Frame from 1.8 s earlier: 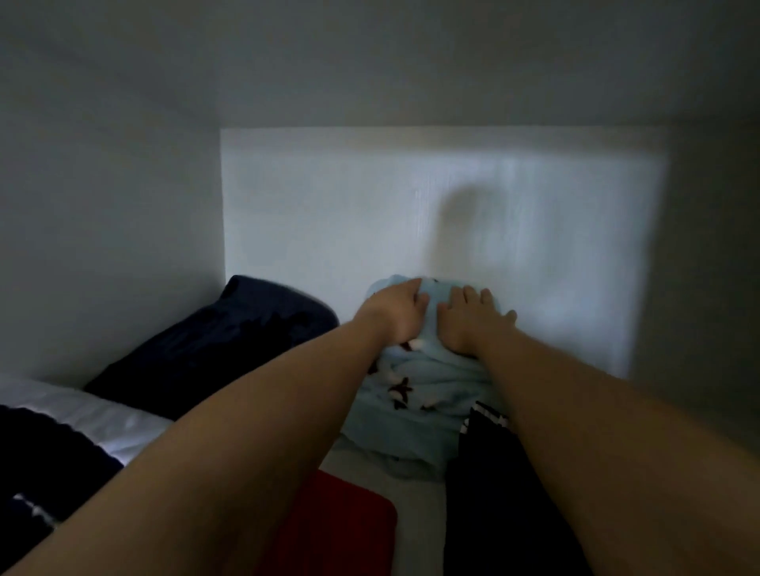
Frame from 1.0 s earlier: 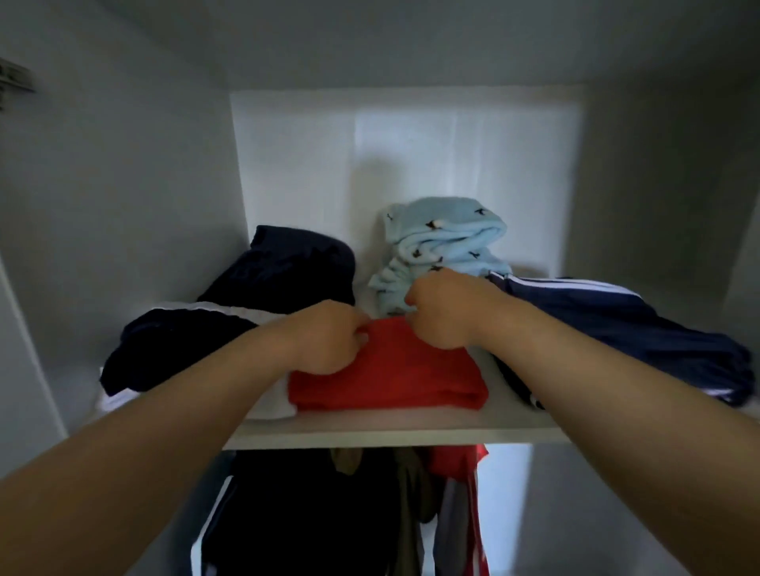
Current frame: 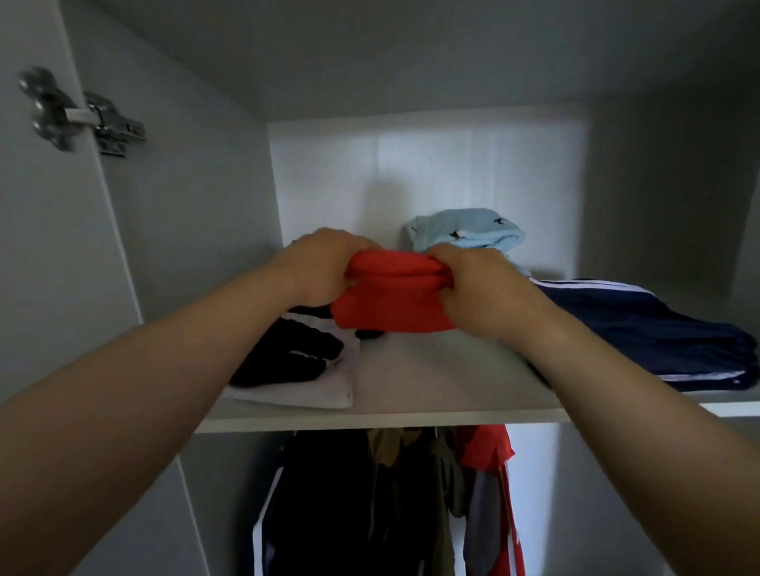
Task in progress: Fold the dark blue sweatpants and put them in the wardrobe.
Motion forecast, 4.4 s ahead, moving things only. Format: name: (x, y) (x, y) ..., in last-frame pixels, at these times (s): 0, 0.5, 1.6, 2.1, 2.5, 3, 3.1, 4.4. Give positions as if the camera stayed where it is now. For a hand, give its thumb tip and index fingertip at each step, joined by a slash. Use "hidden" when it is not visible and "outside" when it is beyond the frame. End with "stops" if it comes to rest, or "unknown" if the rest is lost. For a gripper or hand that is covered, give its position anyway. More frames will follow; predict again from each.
folded red garment: (395, 291) (269, 260) (278, 344) (302, 331) stops
dark blue sweatpants with white stripes: (641, 333) (641, 333) (641, 333) (641, 333) (604, 341) (499, 358) (475, 357) (462, 346)
left hand: (357, 278)/(382, 254) (214, 266)/(250, 233) (271, 305)/(266, 306) (515, 282)/(508, 292) (586, 306)/(562, 309) (486, 320)/(471, 317) (464, 319)/(452, 312) (467, 491)/(458, 487)
right hand: (454, 285)/(432, 273) (315, 304)/(294, 267) (304, 310)/(315, 306) (566, 260)/(562, 267) (618, 317)/(615, 325) (518, 327)/(520, 331) (497, 326)/(501, 337) (534, 486)/(538, 482)

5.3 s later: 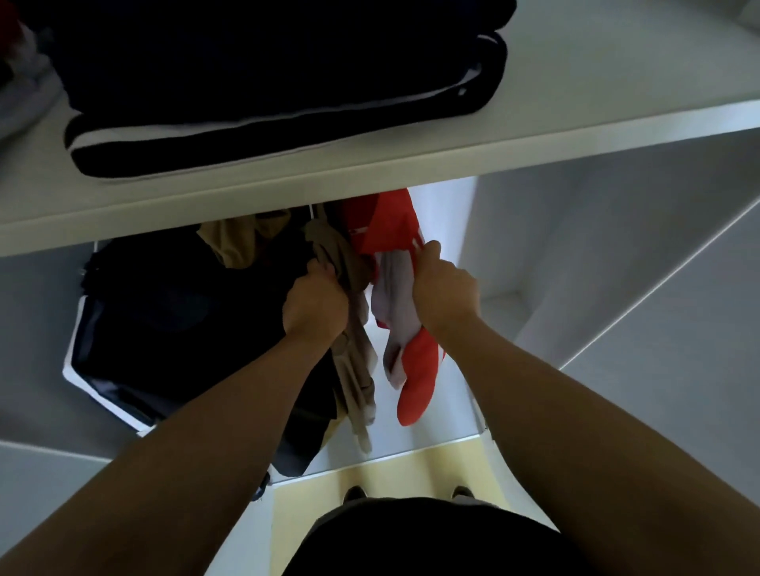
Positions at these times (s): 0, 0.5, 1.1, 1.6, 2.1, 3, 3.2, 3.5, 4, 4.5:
red and white jacket on hanger: (401, 297) (476, 284) (519, 274) (504, 270) (492, 272) stops
khaki garment on hanger: (347, 321) (413, 324) (452, 289) (436, 293) (410, 313) (419, 324) (427, 324) (346, 418) stops
tan and black jacket on hanger: (261, 291) (261, 291) (261, 291) (261, 291) (261, 291) (340, 319) (344, 317) (316, 310) stops
white wardrobe door with black knob: (47, 493) (47, 493) (47, 493) (47, 493) (47, 493) (47, 493) (47, 493) (47, 493) (47, 493) outside
left hand: (328, 279)/(316, 273) (398, 260)/(387, 252) (426, 267)/(409, 256) (420, 269)/(401, 259) (319, 258)/(295, 258) (301, 289)/(292, 281) (300, 291)/(293, 285) (300, 312)/(279, 319) outside unknown
right hand: (417, 265)/(430, 255) (528, 241)/(523, 234) (552, 251)/(561, 220) (558, 251)/(558, 226) (438, 253)/(439, 240) (426, 292)/(421, 232) (430, 280)/(421, 232) (366, 284)/(374, 276) outside unknown

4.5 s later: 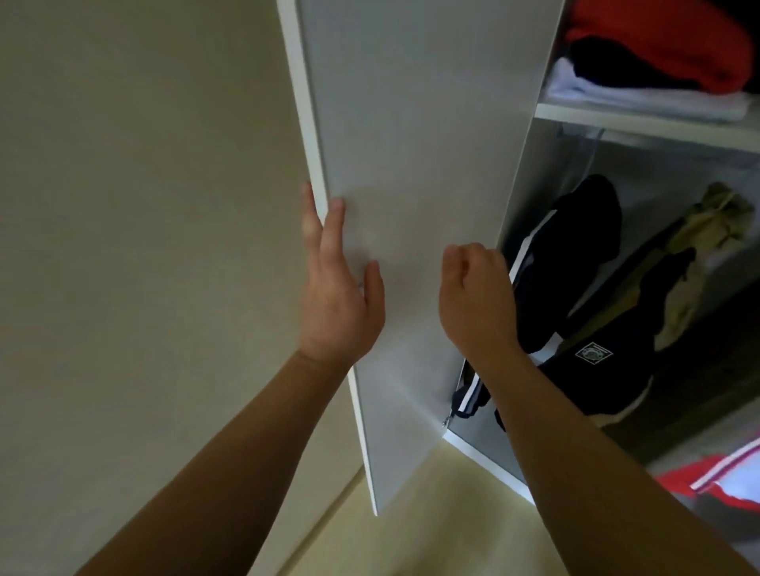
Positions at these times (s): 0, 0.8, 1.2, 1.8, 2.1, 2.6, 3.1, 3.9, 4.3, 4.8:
white wardrobe door with black knob: (416, 202) (556, 224) (651, 217) (637, 180) (635, 177) (621, 170) stops
left hand: (361, 260)/(326, 204) (596, 367)/(586, 258) (736, 318)/outside (736, 256)/outside (732, 259)/outside outside unknown
right hand: (456, 244)/(449, 270) (580, 333)/(546, 348) outside/(716, 368) outside/(753, 312) outside/(755, 306) outside unknown

